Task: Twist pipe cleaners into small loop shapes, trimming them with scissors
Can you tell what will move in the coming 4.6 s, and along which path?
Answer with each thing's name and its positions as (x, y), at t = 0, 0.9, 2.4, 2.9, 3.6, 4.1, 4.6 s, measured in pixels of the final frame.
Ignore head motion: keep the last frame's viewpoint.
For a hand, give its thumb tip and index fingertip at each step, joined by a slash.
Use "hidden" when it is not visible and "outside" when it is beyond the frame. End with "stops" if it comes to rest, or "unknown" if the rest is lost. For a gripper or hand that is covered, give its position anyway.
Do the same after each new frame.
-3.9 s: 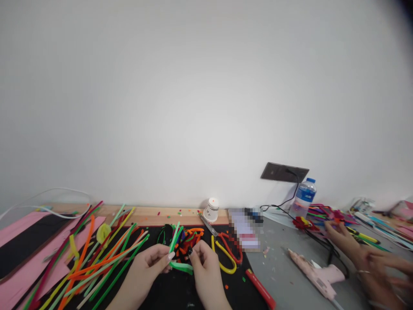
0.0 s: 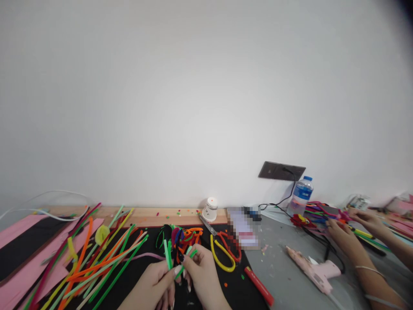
green and mint pipe cleaner bundle: (175, 265) (175, 269) (177, 289) (177, 289) (183, 271) (179, 259) (178, 258)
right hand: (181, 255)/(186, 263) (180, 255)/(185, 266) (173, 277)/(178, 278) (173, 284)/(177, 286) (187, 252)/(191, 260) (189, 248)/(192, 258) (190, 246)/(190, 256)

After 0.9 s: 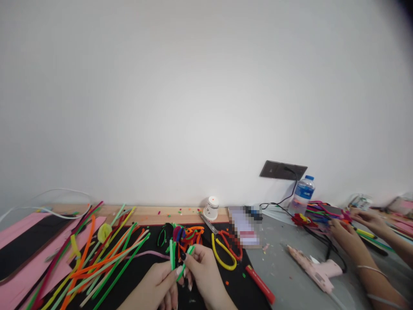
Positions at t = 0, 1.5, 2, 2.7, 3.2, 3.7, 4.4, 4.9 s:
green and mint pipe cleaner bundle: (177, 267) (180, 287) (180, 287) (185, 269) (181, 258) (180, 256) (185, 263) (184, 262)
right hand: (182, 253)/(187, 264) (176, 275)/(180, 276) (175, 282)/(179, 284) (189, 251)/(193, 258) (191, 247)/(194, 256) (192, 244)/(192, 254) (190, 248)/(195, 258) (190, 247)/(194, 259)

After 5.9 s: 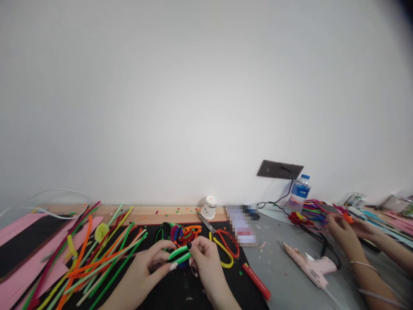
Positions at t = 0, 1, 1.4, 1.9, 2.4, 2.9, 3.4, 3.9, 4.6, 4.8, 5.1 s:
green and mint pipe cleaner bundle: (179, 254) (178, 255) (174, 262) (173, 277) (172, 277) (169, 283) (169, 281) (168, 289) (172, 273) (171, 276) (168, 280)
left hand: (174, 264)/(178, 252) (172, 263)/(176, 267) (172, 270)/(180, 256) (179, 268)/(177, 287) (180, 273)/(177, 297) (179, 274)/(177, 296) (178, 275)/(176, 294) (181, 275)/(175, 294) (164, 271)/(169, 278) (161, 274)/(167, 280) (166, 274)/(168, 282)
right hand: (189, 242)/(192, 252) (187, 243)/(190, 254) (184, 251)/(187, 263) (175, 263)/(181, 260) (175, 269)/(181, 268) (170, 272)/(176, 266) (175, 266)/(180, 268) (172, 272)/(182, 271) (180, 264)/(185, 276) stops

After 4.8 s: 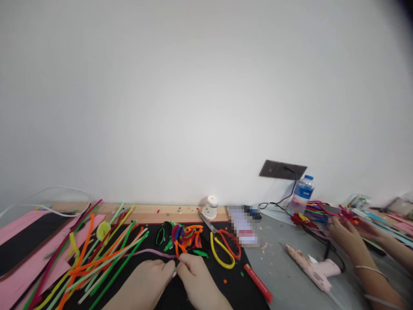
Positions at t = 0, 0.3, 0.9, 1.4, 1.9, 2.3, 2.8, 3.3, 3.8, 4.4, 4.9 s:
green and mint pipe cleaner bundle: (172, 276) (169, 280) (164, 290) (171, 277) (166, 283) (162, 289) (156, 297) (162, 292) (167, 288) (165, 285) (163, 267)
left hand: (162, 274)/(168, 280) (167, 274)/(169, 282) (179, 266)/(172, 287) (178, 266)/(171, 290) (167, 273)/(174, 281) (178, 267)/(169, 296) (175, 274)/(165, 300) (180, 267)/(173, 291) (182, 265)/(179, 289) (179, 265)/(173, 287) (175, 252)/(178, 260)
right hand: (182, 265)/(186, 275) (181, 264)/(185, 274) (180, 259)/(185, 274) (182, 254)/(185, 272) (180, 266)/(183, 272) (180, 261)/(181, 276) (176, 270)/(177, 283) (181, 258)/(184, 277) (180, 256)/(186, 267) (180, 256)/(181, 272) (209, 242)/(204, 235)

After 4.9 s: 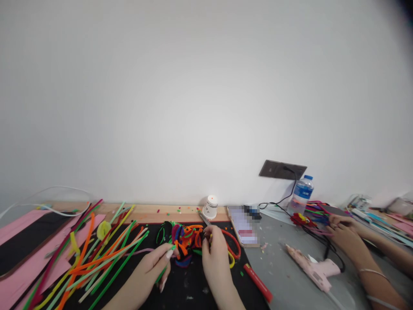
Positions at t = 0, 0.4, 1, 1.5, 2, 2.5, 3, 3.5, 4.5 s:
green and mint pipe cleaner bundle: (164, 266) (161, 260) (161, 258) (160, 256) (154, 253) (156, 254) stops
scissors with yellow and red handles: (220, 237) (218, 237) (218, 237) (216, 230) (199, 246) (188, 259) (188, 260) (187, 261) (184, 261)
left hand: (176, 251)/(178, 259) (168, 241)/(174, 247) (169, 240)/(168, 252) (170, 242)/(166, 253) (164, 237)/(161, 248) (165, 238)/(162, 253) (164, 237)/(160, 253) (165, 240)/(164, 254) (167, 240)/(163, 251)
right hand: (209, 241)/(204, 234) (228, 249)/(222, 233) (225, 249)/(224, 241) (219, 237)/(220, 237) (198, 253)/(205, 249) (186, 273)/(197, 269) (185, 275)/(196, 267) (183, 277)/(195, 270) (188, 261)/(191, 252)

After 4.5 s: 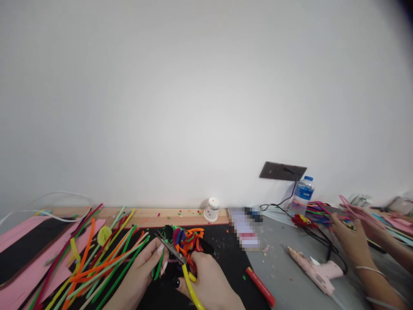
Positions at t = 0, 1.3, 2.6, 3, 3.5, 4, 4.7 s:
green and mint pipe cleaner bundle: (159, 262) (162, 257) (163, 258) (162, 259) (156, 264) (164, 250) (153, 253)
left hand: (168, 245)/(164, 257) (167, 243)/(169, 246) (167, 249)/(165, 260) (167, 247)/(166, 258) (165, 254)/(163, 262) (168, 254)/(165, 242) (158, 252)/(162, 244)

